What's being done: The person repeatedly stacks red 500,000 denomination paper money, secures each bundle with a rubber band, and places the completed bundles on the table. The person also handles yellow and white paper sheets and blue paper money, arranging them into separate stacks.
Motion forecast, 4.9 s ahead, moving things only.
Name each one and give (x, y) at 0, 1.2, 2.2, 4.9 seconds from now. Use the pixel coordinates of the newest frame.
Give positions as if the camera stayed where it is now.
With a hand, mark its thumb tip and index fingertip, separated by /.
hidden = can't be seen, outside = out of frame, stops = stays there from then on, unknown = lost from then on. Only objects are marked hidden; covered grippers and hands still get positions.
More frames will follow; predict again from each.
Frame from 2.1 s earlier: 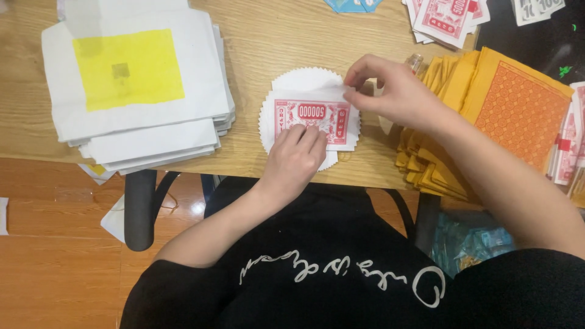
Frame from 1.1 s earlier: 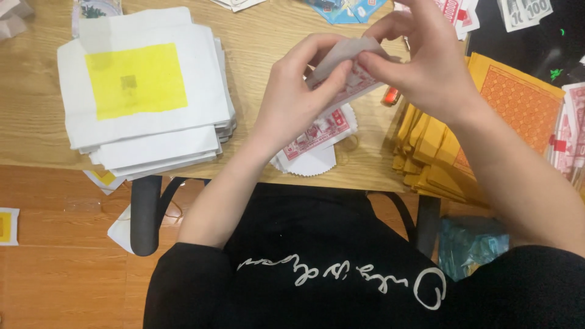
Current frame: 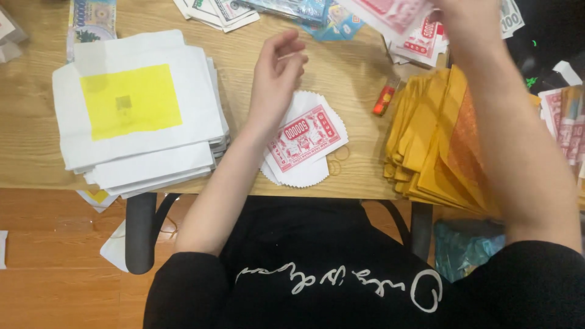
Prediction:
red 500,000 paper money bundle: (388, 11) (417, 32) (417, 32) hidden
red 500,000 paper money bundle: (303, 138) (303, 138) (301, 136) (422, 31)
left hand: (301, 58)/(298, 37) (302, 161)/(302, 160) (305, 158)/(306, 149) (303, 161)/(305, 158)
right hand: (427, 1)/outside (334, 99)/(313, 88) (319, 113)/(306, 76) unknown

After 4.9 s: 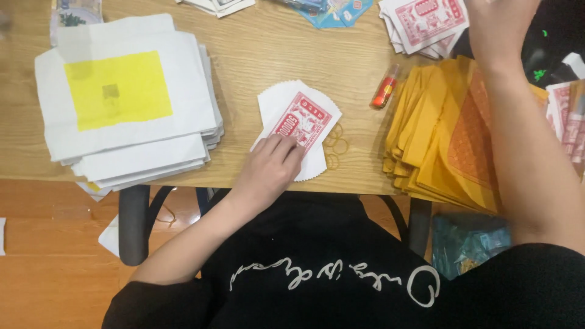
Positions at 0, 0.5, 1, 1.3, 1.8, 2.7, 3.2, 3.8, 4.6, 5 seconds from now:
red 500,000 paper money bundle: (297, 128) (297, 128) (297, 128) (297, 128) (297, 128) (296, 135) (295, 136) (305, 23) (440, 14) (429, 16)
left hand: (298, 155)/(300, 152) (291, 153)/(295, 153) (291, 152)/(295, 153) (292, 153)/(296, 152) (293, 154)/(296, 153) (292, 119)/(286, 104) (291, 98)/(296, 96) (278, 33)/(280, 16) (290, 32)/(290, 16) (316, 143)/(315, 141)

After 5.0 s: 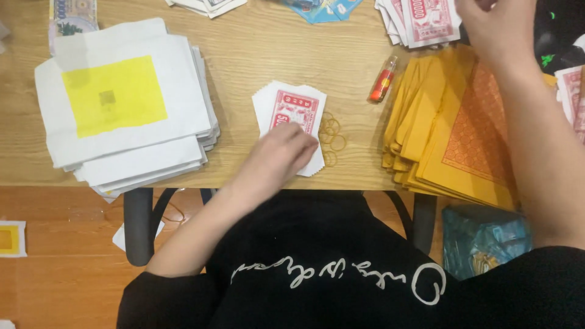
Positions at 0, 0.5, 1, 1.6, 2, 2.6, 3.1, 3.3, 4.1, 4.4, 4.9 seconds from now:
red 500,000 paper money bundle: (294, 119) (294, 119) (294, 119) (294, 119) (294, 119) (294, 119) (293, 124) (293, 124) (297, 129) (292, 127) (292, 99)
left hand: (311, 142)/(310, 140) (287, 164)/(293, 167) (284, 163)/(293, 166) (288, 162)/(293, 166) (287, 162)/(293, 166) (287, 160)/(293, 166) (289, 160)/(295, 165) (289, 161)/(295, 165) (280, 126)/(266, 101) (267, 100)/(279, 99) (270, 87)/(282, 77)

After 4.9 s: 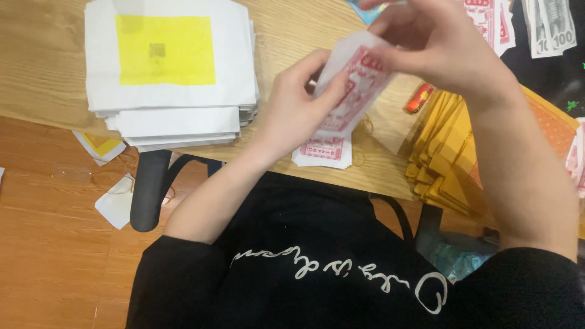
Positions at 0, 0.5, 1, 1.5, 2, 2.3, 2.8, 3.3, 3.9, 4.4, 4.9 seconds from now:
red 500,000 paper money bundle: (352, 89) (361, 19) (350, 12) (467, 12) (472, 33) stops
red 500,000 paper money bundle: (324, 148) (324, 148) (324, 148) (324, 148) (324, 148) (324, 148) (337, 116) (385, 125) (392, 135) (383, 125) (358, 29)
left hand: (345, 71)/(353, 64) (339, 1)/outside (327, 14)/outside (339, 32)/(342, 18) (324, 148)/(326, 145) (316, 152)/(320, 148) (321, 110)/(318, 90) (361, 96)/(368, 89) (367, 103)/(377, 104) (359, 86)/(372, 82) (334, 38)/outside
right hand: (370, 52)/(363, 35) (374, 8)/outside (368, 23)/(365, 12) (464, 10)/(467, 2) (435, 38)/(428, 35) (330, 96)/(331, 68) (363, 84)/(360, 81) (406, 90)/(401, 83) (410, 97)/(405, 90) (400, 91)/(398, 82) (370, 5)/(375, 11)

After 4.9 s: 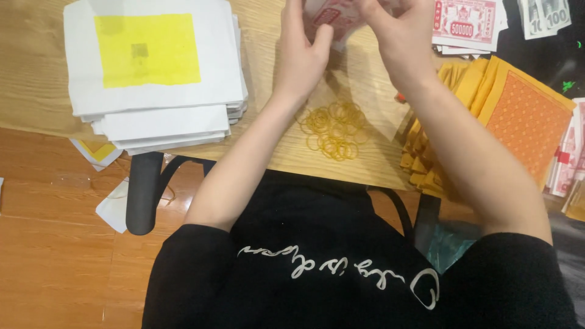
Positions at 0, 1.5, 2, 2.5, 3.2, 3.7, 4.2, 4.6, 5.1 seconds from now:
red 500,000 paper money bundle: (343, 15) (479, 18) (473, 10) (468, 2) stops
yellow paper sheets with orange pattern: (525, 121) (525, 121) (525, 121) (525, 121) (525, 121) (525, 121) (525, 121) (525, 121) outside
left hand: (323, 28)/outside (326, 17)/(328, 4) (326, 17)/(330, 7) (339, 35)/(347, 28) (341, 36)/(351, 33) (342, 37)/(353, 34) (362, 65)/(375, 60) (463, 172)/(483, 156) (461, 179)/(478, 169)
right hand: outside (494, 24)/(509, 17) unknown

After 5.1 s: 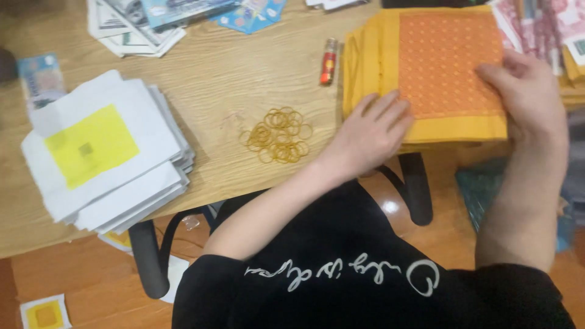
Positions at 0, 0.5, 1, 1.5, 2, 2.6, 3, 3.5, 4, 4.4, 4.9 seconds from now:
yellow paper sheets with orange pattern: (448, 69) (323, 89) (265, 114) (290, 116) (314, 110) (312, 111) (256, 106) (249, 71) (278, 160) (303, 186) (286, 144)
white paper sheets with yellow square: (91, 146) (91, 146) (91, 143) (195, 137) (270, 134) (270, 133) (273, 154) (308, 118) (321, 164) hidden hidden
left hand: (401, 135)/(411, 120) (137, 183)/(121, 151) (117, 178)/(115, 152) (120, 128)/(130, 140) (229, 117)/(231, 128) (228, 119)/(204, 105) (238, 148)/(235, 141) (231, 155)/(224, 112) (243, 157)/(253, 145) (255, 169)/(291, 144) (299, 141)/(306, 117)
right hand: (480, 70)/(487, 63) (404, 64)/(401, 19) (322, 103)/(327, 69) (308, 121)/(305, 77) (316, 135)/(306, 86) (315, 139)/(301, 92) (366, 130)/(320, 114) (343, 82)/(341, 72) (369, 110)/(346, 96) (396, 100)/(375, 101) (356, 50)/(303, 38)

